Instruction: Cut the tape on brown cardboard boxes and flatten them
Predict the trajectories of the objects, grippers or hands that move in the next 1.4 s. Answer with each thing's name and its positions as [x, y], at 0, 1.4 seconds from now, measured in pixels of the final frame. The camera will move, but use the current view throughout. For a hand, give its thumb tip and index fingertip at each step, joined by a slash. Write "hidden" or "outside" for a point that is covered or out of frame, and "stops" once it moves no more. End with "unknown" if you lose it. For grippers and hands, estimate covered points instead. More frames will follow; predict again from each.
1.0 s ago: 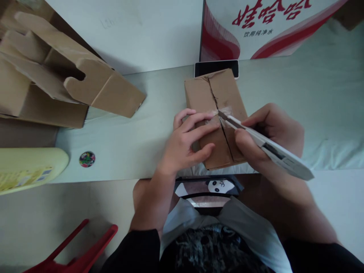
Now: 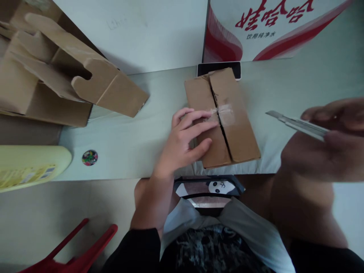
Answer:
small taped brown cardboard box: [222, 118] [205, 118]
left hand: [212, 138]/[217, 127] [187, 139]/[187, 107]
right hand: [324, 123]/[334, 136] [222, 145]/[214, 129]

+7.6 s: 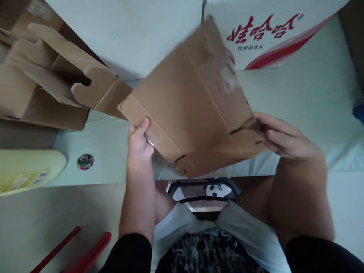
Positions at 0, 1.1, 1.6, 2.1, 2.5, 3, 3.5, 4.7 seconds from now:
small taped brown cardboard box: [193, 102] outside [325, 61] [296, 62] stops
brown cardboard box with notched flaps: [88, 76] [88, 76] [88, 76] [88, 76] [88, 76] [88, 76] [87, 76] [173, 140]
left hand: [149, 117]/[145, 115] [163, 102]/[161, 128] [157, 112]/[158, 127] [112, 116]/[120, 142] [82, 121]/[95, 141] [70, 129]/[90, 149] [65, 135]/[79, 152] [105, 121]/[114, 117]
right hand: [255, 133]/[242, 117] [322, 55]/[326, 43] unknown

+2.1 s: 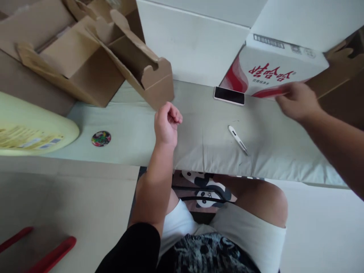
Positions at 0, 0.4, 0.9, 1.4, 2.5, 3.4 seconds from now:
brown cardboard box with notched flaps: [138, 64] [138, 64] [138, 64] [136, 62] [198, 132] [202, 124]
left hand: [167, 97]/[171, 118] [138, 94]/[147, 113] [143, 95]/[152, 116] [133, 99]/[144, 115] [166, 98]/[184, 95] [189, 93]/[183, 98]

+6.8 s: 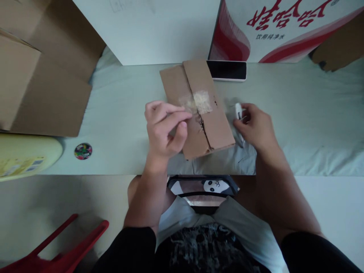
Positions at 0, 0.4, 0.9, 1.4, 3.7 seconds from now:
white utility knife: [239, 120] [295, 108] [276, 143] [251, 145] [301, 107]
brown cardboard box with notched flaps: [197, 108] [206, 121] stops
left hand: [186, 123]/[194, 119] [198, 134]/[203, 133] [198, 136]/[204, 135] [198, 135]/[203, 136] [192, 133]/[201, 136]
right hand: [235, 121]/[236, 110] [321, 93]/[302, 106] [244, 125]/[238, 121] [222, 135]/[217, 126] [279, 100]/[277, 101]

